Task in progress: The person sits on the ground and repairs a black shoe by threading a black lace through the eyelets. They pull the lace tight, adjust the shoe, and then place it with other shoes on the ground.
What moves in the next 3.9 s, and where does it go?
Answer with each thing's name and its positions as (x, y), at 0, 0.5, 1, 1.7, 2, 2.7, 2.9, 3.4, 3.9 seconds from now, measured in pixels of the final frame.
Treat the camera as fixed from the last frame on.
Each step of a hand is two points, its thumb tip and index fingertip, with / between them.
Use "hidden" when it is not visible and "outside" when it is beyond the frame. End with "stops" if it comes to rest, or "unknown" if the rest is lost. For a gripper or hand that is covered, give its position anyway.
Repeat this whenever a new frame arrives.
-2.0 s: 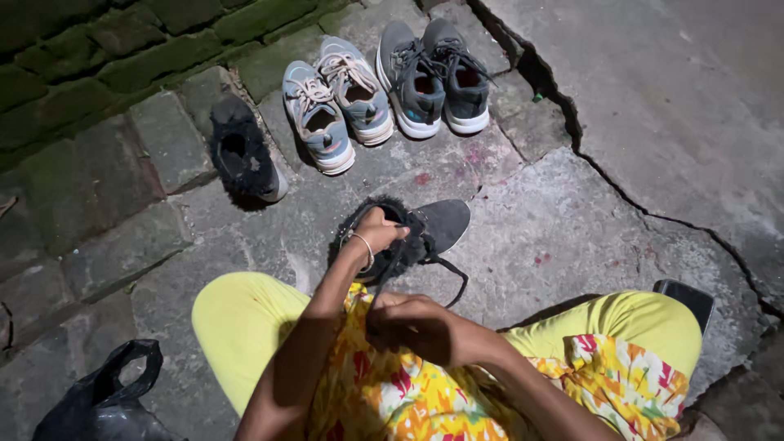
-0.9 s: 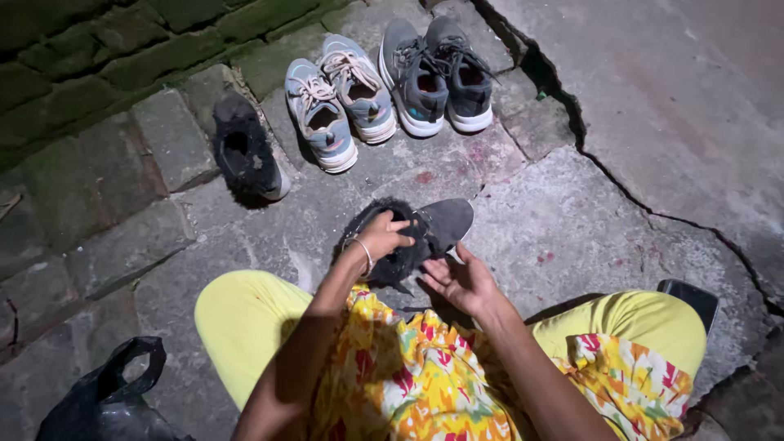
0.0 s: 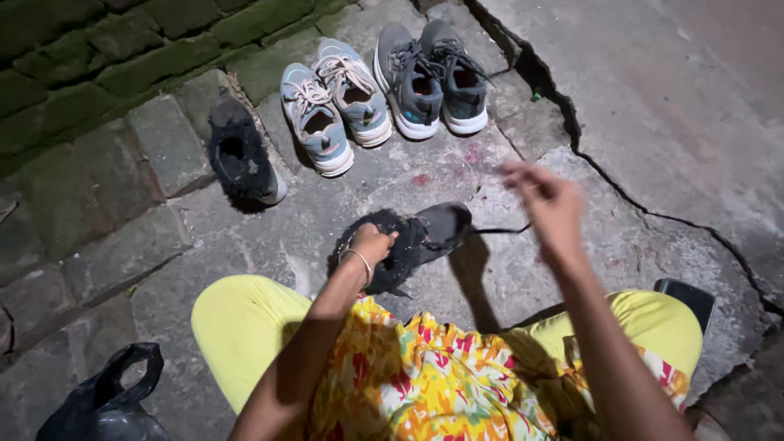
black shoelace: (496, 230) (421, 221) (420, 233) (418, 235) (414, 231) (416, 224) stops
left hand: (397, 236)/(385, 246) (396, 239)/(394, 242) (397, 225)/(396, 234) (399, 234)/(401, 244) (399, 235)/(403, 248) (393, 230)/(396, 235) (391, 243)/(391, 241) (384, 222)/(388, 219) (389, 239)/(391, 229)
right hand: (513, 179)/(506, 170) (439, 228)/(430, 228) (424, 239)/(427, 235) (423, 242)/(428, 236) (419, 237)/(426, 233) (423, 224)/(428, 221) (421, 236)/(421, 231) (424, 232)/(423, 228) (421, 228)/(419, 228)

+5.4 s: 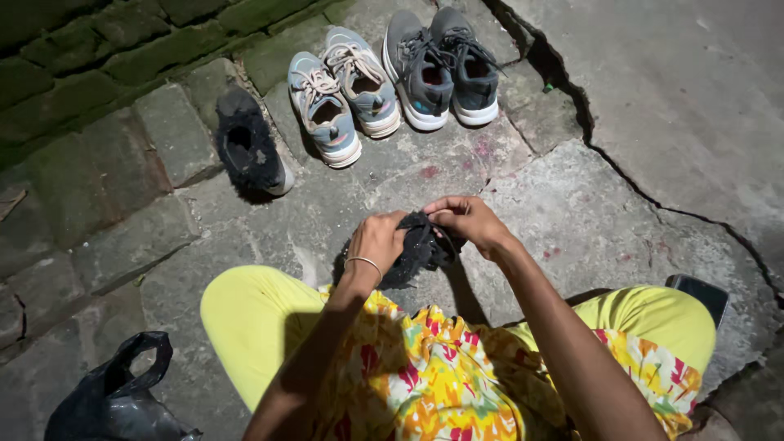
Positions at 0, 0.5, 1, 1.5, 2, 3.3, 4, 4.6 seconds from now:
black shoelace: (430, 218) (440, 212) (436, 214) (435, 207) (434, 207) (410, 224) (406, 219) (401, 219)
right hand: (436, 219)/(427, 216) (443, 205)/(438, 204) (437, 212)/(434, 213) (445, 203)/(441, 195) (439, 206)/(436, 204) (422, 226)/(419, 218) (413, 221)/(411, 209) (412, 219)/(405, 208)

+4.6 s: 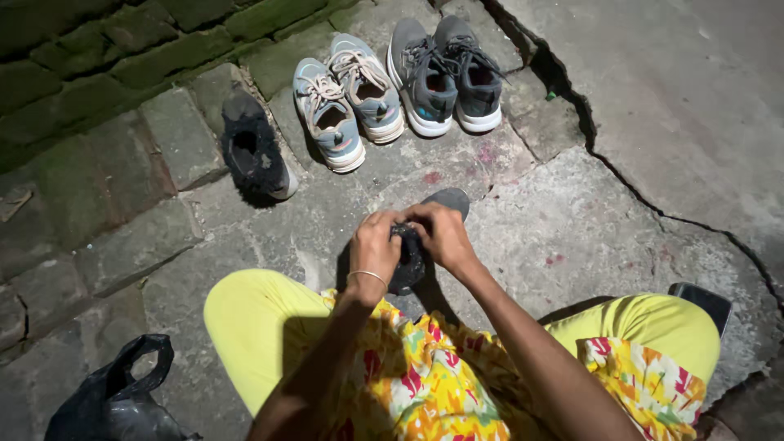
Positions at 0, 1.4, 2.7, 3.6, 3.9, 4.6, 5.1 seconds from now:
left hand: (394, 236)/(398, 219) (399, 246)/(396, 228) (395, 248)/(399, 229) (396, 246)/(393, 233) (399, 249)/(394, 239) (400, 247)/(393, 236) (396, 243)/(389, 231)
right hand: (413, 224)/(407, 214) (415, 229)/(408, 222) (420, 230)/(414, 221) (413, 231)/(408, 225) (412, 233)/(411, 232) (411, 236)/(407, 227) (416, 238)/(406, 223)

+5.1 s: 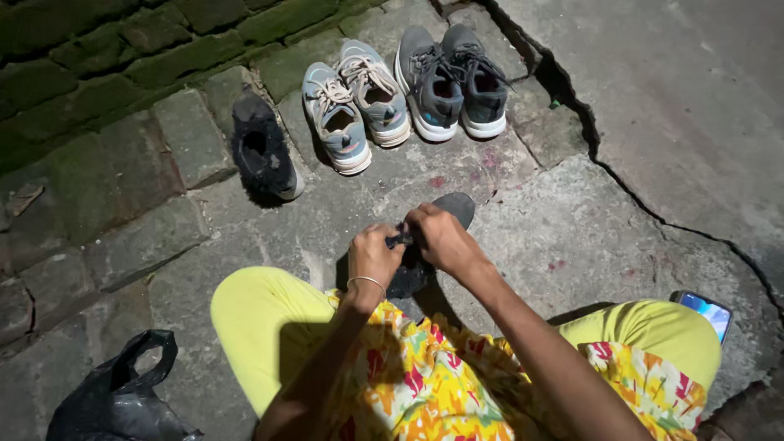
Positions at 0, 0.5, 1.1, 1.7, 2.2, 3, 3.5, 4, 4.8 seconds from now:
black fur-trimmed shoe: (415, 250) (417, 246) (437, 248) (442, 236) (444, 234) (444, 237) (443, 235) (449, 235) (448, 223)
black shoelace: (404, 232) (413, 229) (434, 217) (436, 214) (440, 209) (442, 207) (447, 194) (456, 151) (425, 204)
left hand: (400, 245)/(394, 233) (404, 237)/(402, 221) (424, 221)/(425, 208) (428, 221)/(428, 210) (434, 219)/(427, 211) (433, 221)/(428, 212) (433, 224)/(430, 214) (433, 213)/(422, 212) (414, 215)/(407, 214)
right hand: (421, 241)/(411, 226) (413, 227)/(409, 225) (449, 216)/(444, 207) (450, 213)/(443, 203) (448, 204)/(445, 201) (451, 204)/(448, 195) (450, 169)/(449, 168) (520, 33)/(514, 14) (476, 233)/(480, 214)

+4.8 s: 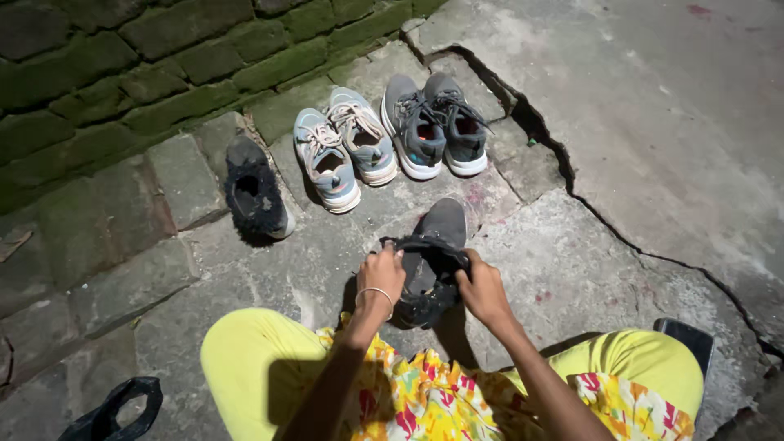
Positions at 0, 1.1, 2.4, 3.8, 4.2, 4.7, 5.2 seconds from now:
black shoelace: (410, 243) (473, 251) (454, 199) (450, 220) (440, 230) (430, 250) (432, 249)
left hand: (400, 253)/(392, 252) (382, 213)/(390, 212) (437, 179)/(442, 154) (431, 199)/(438, 209) (384, 202)/(393, 207) (355, 219)/(361, 223) (415, 275)/(418, 230)
right hand: (459, 269)/(463, 251) (517, 243)/(511, 245) (462, 200)/(457, 192) (456, 210)/(451, 206) (503, 220)/(487, 226) (511, 243)/(501, 251) (427, 276)/(448, 230)

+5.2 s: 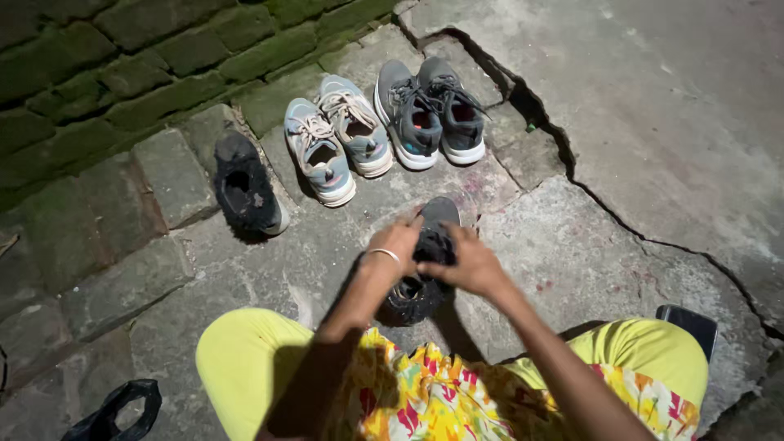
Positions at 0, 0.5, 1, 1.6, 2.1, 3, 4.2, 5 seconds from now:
left hand: (413, 269)/(414, 222) (403, 249)/(403, 248) (400, 238)/(404, 236) (405, 229)/(397, 223) (408, 210)/(419, 215) (424, 234)/(437, 208) (419, 239)/(421, 237) (399, 222)/(405, 229)
right hand: (425, 270)/(445, 222) (442, 265)/(458, 271) (455, 249)/(459, 254) (479, 216)/(468, 233) (449, 217)/(445, 219) (430, 223)/(429, 229) (438, 244)/(440, 231) (452, 255)/(461, 251)

